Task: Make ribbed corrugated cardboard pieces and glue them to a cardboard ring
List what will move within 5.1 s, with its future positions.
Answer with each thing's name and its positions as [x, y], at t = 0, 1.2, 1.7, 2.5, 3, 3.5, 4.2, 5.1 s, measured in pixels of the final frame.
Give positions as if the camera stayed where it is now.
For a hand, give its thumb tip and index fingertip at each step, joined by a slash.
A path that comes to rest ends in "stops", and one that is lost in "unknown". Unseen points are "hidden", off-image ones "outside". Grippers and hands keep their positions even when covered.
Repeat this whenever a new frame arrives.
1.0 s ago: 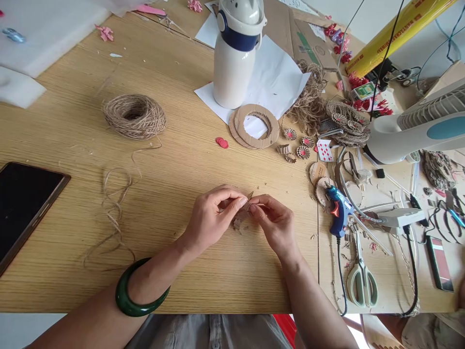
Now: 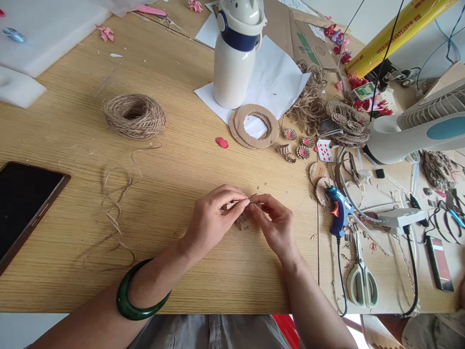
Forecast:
corrugated cardboard strip: [246, 210] [249, 204] [249, 205] [254, 207] [254, 208] [253, 207] [254, 213] [258, 204]
left hand: [246, 200]/[249, 203] [245, 197]/[246, 202] [247, 199]/[245, 202] [249, 204]/[258, 204] [250, 206]/[256, 205] [247, 204]/[254, 206] [246, 206]/[251, 210] [250, 202]/[245, 215]

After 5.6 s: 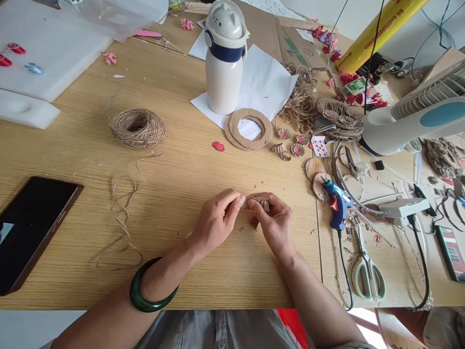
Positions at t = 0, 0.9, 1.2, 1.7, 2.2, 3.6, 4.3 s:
corrugated cardboard strip: [256, 205] [248, 202] [246, 203] [247, 200] [250, 198] [254, 199] [250, 196]
scissors with pale green handles: [365, 264] [365, 264] [365, 264] [365, 264] [365, 264] [343, 276] [273, 248]
left hand: [243, 198]/[240, 211] [244, 199]/[240, 210] [244, 199]/[238, 213] [240, 199]/[235, 211] [245, 201]/[250, 194] [247, 201]/[246, 196] [247, 198]/[246, 203]
right hand: [249, 201]/[249, 204] [249, 198]/[251, 202] [251, 199]/[254, 204] [255, 196]/[256, 201] [255, 194]/[256, 200] [351, 287]/[318, 250] [279, 254]/[259, 238]

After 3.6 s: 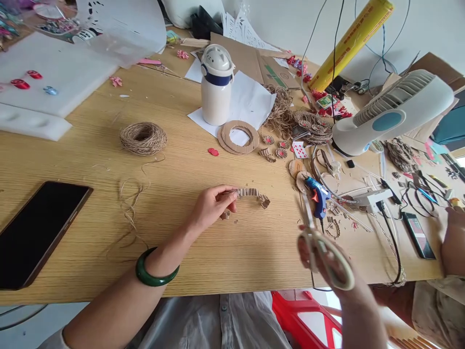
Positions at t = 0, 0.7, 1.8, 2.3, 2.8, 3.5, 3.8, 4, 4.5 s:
scissors with pale green handles: [318, 244] [262, 226] [330, 232] [342, 246] stops
left hand: [240, 193]/[239, 192] [240, 190]/[239, 196] [239, 192]/[236, 202] [245, 199]/[239, 208] [243, 195]/[243, 200] [243, 194]/[238, 205] [244, 197]/[244, 201] [238, 190]/[240, 191] [239, 193]/[241, 189]
right hand: [324, 251]/[301, 231] [268, 230]/[252, 223] [324, 234]/[331, 225] [341, 245]/[347, 243] [244, 197]/[242, 194] [285, 188]/[285, 196] [249, 196]/[245, 189] [244, 193]/[244, 195] [244, 193]/[246, 198]

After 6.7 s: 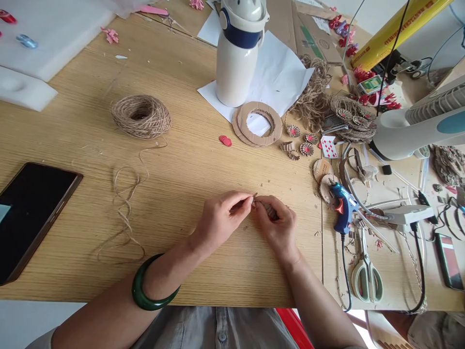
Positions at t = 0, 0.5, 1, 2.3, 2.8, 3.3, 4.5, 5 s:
corrugated cardboard strip: [255, 200] [255, 201] [253, 199] [262, 198] [264, 199] [260, 191] [257, 194] [258, 196]
scissors with pale green handles: [365, 266] [365, 266] [365, 266] [365, 266] [363, 262] [344, 249] [278, 249] [302, 229]
right hand: [257, 204]/[252, 202] [256, 201]/[252, 204] [257, 205]/[251, 203] [288, 203]/[284, 195] [362, 279]/[367, 272] [358, 250]/[327, 235] [281, 253]/[268, 245] [301, 231]/[289, 229]

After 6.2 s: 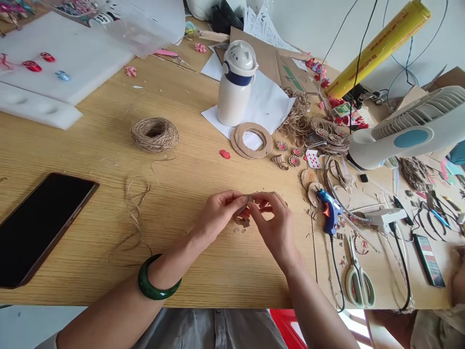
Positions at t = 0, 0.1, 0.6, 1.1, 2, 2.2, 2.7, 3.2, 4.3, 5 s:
corrugated cardboard strip: [249, 199] [250, 198] [255, 196] [251, 200] [250, 204] [250, 204] [249, 202] [251, 203] [266, 198] [270, 213]
left hand: [253, 197]/[251, 204] [253, 196]/[251, 203] [251, 196]/[251, 200] [249, 197]/[249, 202] [249, 200]/[250, 207] [247, 200]/[247, 207] [247, 197]/[247, 206] [250, 203]/[249, 207] [238, 187]/[241, 181] [268, 227]/[263, 225]
right hand: [252, 203]/[252, 200] [254, 198]/[252, 200] [272, 191]/[269, 199] [255, 202]/[255, 204] [254, 203]/[250, 206] [253, 203]/[249, 205] [253, 199]/[250, 203] [252, 202]/[251, 204] [267, 193]/[266, 194] [283, 194]/[283, 199]

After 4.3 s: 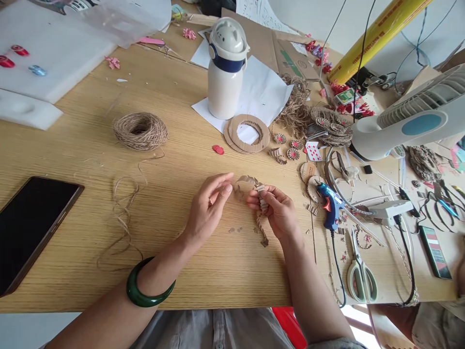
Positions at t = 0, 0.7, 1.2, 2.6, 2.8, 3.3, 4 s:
corrugated cardboard strip: [261, 195] [265, 212] [277, 219] [253, 216] [253, 217] [256, 217] [264, 214]
left hand: [230, 185]/[234, 178] [263, 226]/[258, 224] [261, 234]/[257, 228] [254, 214]/[250, 218] [253, 212]/[250, 211] [256, 220]/[258, 218] [245, 212]/[239, 219]
right hand: [261, 190]/[261, 191] [279, 191]/[279, 195] [306, 204]/[308, 203] [257, 218]/[254, 219] [257, 220]/[255, 223] [258, 219]/[254, 219] [267, 213]/[262, 214]

